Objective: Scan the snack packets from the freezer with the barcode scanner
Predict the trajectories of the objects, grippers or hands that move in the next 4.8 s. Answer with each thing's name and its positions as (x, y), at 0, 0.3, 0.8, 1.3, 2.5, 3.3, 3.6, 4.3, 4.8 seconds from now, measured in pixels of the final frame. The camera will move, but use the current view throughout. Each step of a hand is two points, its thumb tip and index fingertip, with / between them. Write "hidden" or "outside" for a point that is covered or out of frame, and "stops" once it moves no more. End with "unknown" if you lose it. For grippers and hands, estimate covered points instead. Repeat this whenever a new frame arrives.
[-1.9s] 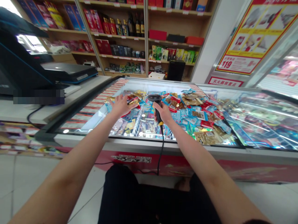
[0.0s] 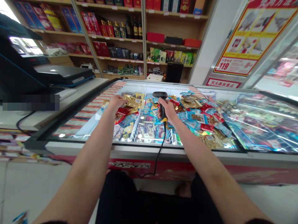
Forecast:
black corded barcode scanner: (162, 102) (163, 101) (166, 101) (166, 102) (167, 101) (190, 97) (184, 98) (154, 105) (156, 103)
gold snack packet: (131, 100) (142, 96) (148, 97) (148, 97) (148, 97) (178, 99) (174, 100) stops
red snack packet with clear window: hidden hidden hidden hidden hidden hidden hidden (124, 113) (137, 96)
left hand: (129, 100)/(123, 100) (140, 96)/(134, 94) (144, 98)/(139, 96) (144, 98)/(139, 96) (144, 98)/(139, 94) (171, 99)/(173, 95) (161, 101)/(161, 98) (128, 115)/(123, 111) (140, 102)/(138, 100)
right hand: (158, 96)/(160, 103) (159, 94)/(160, 102) (162, 94)/(162, 103) (162, 93)/(162, 103) (163, 94)/(164, 103) (190, 90)/(188, 97) (182, 91)/(182, 98) (148, 100)/(153, 106) (152, 97)/(155, 104)

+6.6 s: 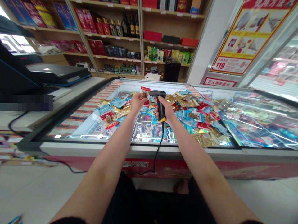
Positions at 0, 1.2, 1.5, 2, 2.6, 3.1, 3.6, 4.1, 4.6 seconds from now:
black corded barcode scanner: (160, 101) (175, 99) (155, 103) (147, 104) stops
red snack packet with clear window: (145, 95) (169, 99) hidden hidden hidden hidden hidden hidden hidden
blue snack packet: (118, 103) (118, 103) (118, 103) (122, 99) (127, 95) (130, 96) stops
left hand: (146, 100)/(145, 96) (157, 98)/(158, 95) (133, 102)/(132, 99) (126, 104)/(118, 94) (129, 94)/(123, 92) (131, 96)/(126, 94) (131, 96)/(127, 94) (132, 95)/(127, 94) (133, 95)/(128, 94)
right hand: (158, 92)/(156, 102) (173, 92)/(173, 100) (150, 96)/(153, 103) (142, 99)/(146, 105) stops

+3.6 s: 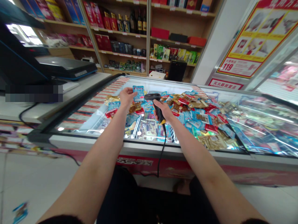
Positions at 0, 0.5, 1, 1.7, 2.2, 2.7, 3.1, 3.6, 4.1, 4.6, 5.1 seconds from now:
black corded barcode scanner: (156, 104) (156, 104) (157, 104) (195, 97) (188, 99) (160, 101) (155, 103) (157, 103) (157, 102) stops
blue snack packet: (138, 93) (139, 93) (140, 94) (186, 96) (182, 97) stops
red snack packet with clear window: hidden hidden hidden hidden hidden hidden (129, 109) (136, 101) (141, 95) (143, 96) (144, 94)
left hand: (138, 93)/(134, 91) (139, 93)/(134, 91) (141, 93)/(136, 91) (178, 93)/(176, 86) (165, 97)/(165, 94) (138, 101)/(135, 99) (132, 107)/(132, 104) (138, 102)/(134, 102) (140, 95)/(136, 92) (143, 98)/(140, 94) (144, 95)/(140, 93)
right hand: (151, 98)/(154, 106) (151, 98)/(154, 106) (152, 98)/(155, 105) (194, 92)/(192, 98) (187, 93)/(187, 100) (155, 96)/(159, 102) (149, 98)/(154, 104) (151, 98)/(156, 103) (151, 98)/(157, 103) (153, 97)/(158, 102) (155, 95)/(158, 101)

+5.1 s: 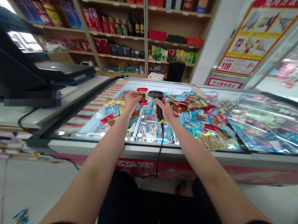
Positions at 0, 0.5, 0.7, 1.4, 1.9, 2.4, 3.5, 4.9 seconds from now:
black corded barcode scanner: (158, 102) (158, 102) (158, 102) (157, 102) (157, 102) (158, 102) (157, 103) (190, 97)
left hand: (142, 97)/(139, 95) (142, 97)/(139, 96) (142, 97)/(139, 96) (139, 95)/(138, 93) (140, 95)/(139, 93) (139, 94)/(137, 92) (141, 97)/(139, 95) (167, 95)/(169, 94)
right hand: (153, 96)/(157, 103) (153, 97)/(156, 104) (153, 97)/(155, 104) (154, 96)/(156, 104) (153, 97)/(155, 104) (154, 96)/(155, 104) (152, 98)/(153, 106) (188, 91)/(187, 98)

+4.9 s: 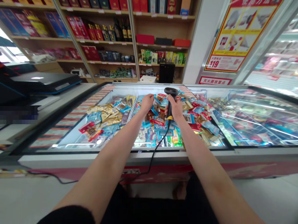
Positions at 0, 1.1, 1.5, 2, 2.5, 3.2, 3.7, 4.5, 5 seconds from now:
black corded barcode scanner: (170, 98) (137, 109) (136, 109) (136, 110) (136, 111) (149, 100) (163, 98) (140, 105) (130, 111)
blue snack packet with clear window: (122, 106) (124, 108) (125, 101) (127, 101) (126, 102) (136, 101) (155, 103) hidden hidden
left hand: (152, 98)/(155, 97) (122, 105)/(116, 105) (126, 103)/(119, 103) (127, 104)/(120, 103) (127, 104)/(120, 104) (134, 103)/(129, 98) (156, 104)/(158, 102) (115, 108)/(112, 106) (120, 115)/(111, 107)
right hand: (167, 93)/(168, 100) (130, 104)/(135, 111) (130, 104)/(135, 111) (130, 106)/(134, 113) (129, 107)/(134, 113) (145, 94)/(148, 102) (158, 93)/(161, 99) (133, 102)/(139, 108) (122, 107)/(128, 113)

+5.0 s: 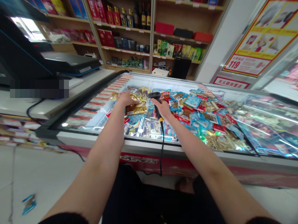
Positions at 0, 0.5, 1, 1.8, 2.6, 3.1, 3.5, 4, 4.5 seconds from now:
black corded barcode scanner: (156, 102) (160, 101) (160, 100) (160, 100) (160, 100) (163, 100) (190, 94) (194, 95) (181, 95)
gold snack packet: (134, 100) (141, 94) (144, 94) (142, 93) (144, 93) (158, 95) (169, 96) (183, 97) (171, 101)
left hand: (141, 104)/(132, 96) (141, 92)/(136, 90) (145, 92)/(138, 91) (140, 92)/(137, 90) (141, 93)/(137, 91) unknown
right hand: (149, 97)/(154, 104) (154, 94)/(157, 102) (156, 93)/(157, 101) (156, 93)/(157, 101) (155, 94)/(157, 103) (159, 93)/(160, 101) (188, 88)/(186, 95) (191, 90)/(191, 97) (176, 91)/(178, 98)

